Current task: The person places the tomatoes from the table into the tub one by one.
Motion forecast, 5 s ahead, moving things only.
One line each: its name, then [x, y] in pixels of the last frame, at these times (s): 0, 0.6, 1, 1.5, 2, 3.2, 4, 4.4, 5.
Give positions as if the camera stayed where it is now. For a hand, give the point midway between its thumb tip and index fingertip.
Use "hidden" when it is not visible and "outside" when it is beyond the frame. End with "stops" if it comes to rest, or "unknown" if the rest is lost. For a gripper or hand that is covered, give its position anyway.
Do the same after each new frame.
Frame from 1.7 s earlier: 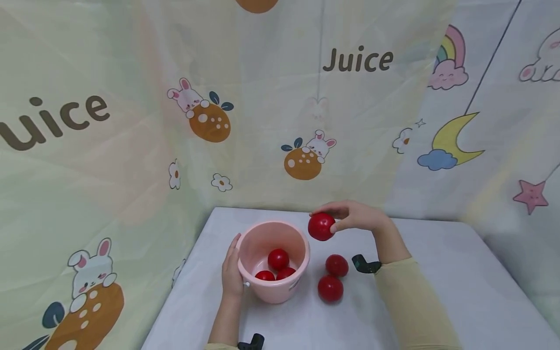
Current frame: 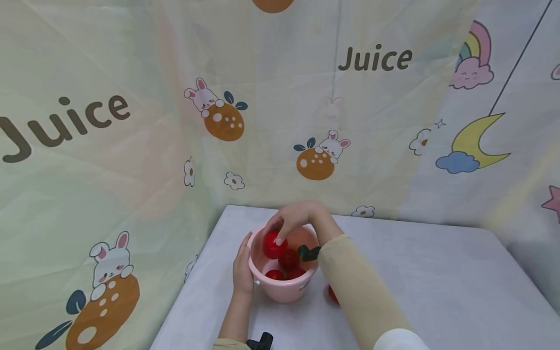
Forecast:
red tomato: [275, 244] [270, 260] [268, 264] [271, 259] stops
right hand: [271, 243] [266, 260] [265, 259] [274, 246] [290, 233] [345, 256] [348, 265] stops

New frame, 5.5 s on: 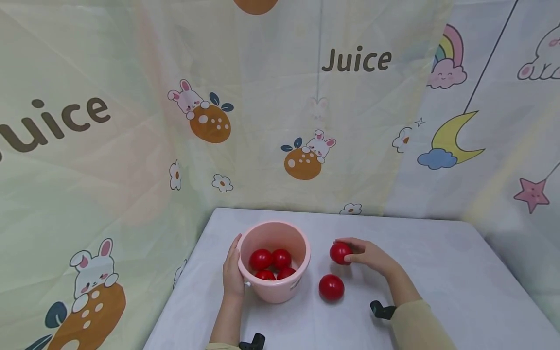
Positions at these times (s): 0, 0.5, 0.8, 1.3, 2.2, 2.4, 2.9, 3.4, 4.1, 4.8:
red tomato: [340, 253] [340, 238] [336, 224] [320, 210] [281, 227] [274, 232] [263, 246] [260, 259] [278, 274] [278, 274]
right hand: [342, 251] [342, 237] [337, 224] [319, 210] [278, 227] [270, 231] [257, 248] [251, 255] [278, 229] [332, 222]

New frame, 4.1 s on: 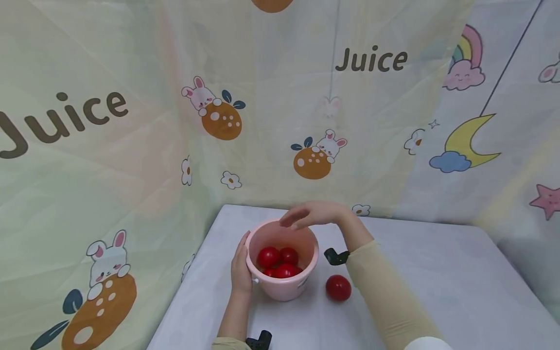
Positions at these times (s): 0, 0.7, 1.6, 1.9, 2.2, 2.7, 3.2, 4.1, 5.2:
red tomato: [338, 288] [338, 288] [338, 288] [339, 289] [339, 289] [339, 288] [339, 288] [344, 254] [332, 227]
right hand: [287, 228] [342, 222] [339, 277] [339, 283] [339, 284] [338, 286] [339, 285] [345, 253] [333, 225]

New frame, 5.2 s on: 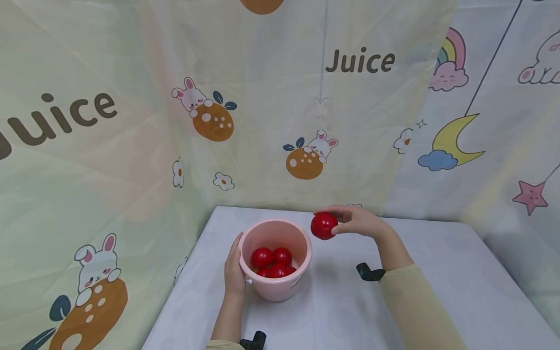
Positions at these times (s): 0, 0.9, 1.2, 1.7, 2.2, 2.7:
red tomato: [324, 226] [283, 228] [268, 236] [262, 249] [260, 261] [260, 261]
right hand: [325, 224] [280, 227] [265, 236] [257, 247] [257, 246] [275, 233]

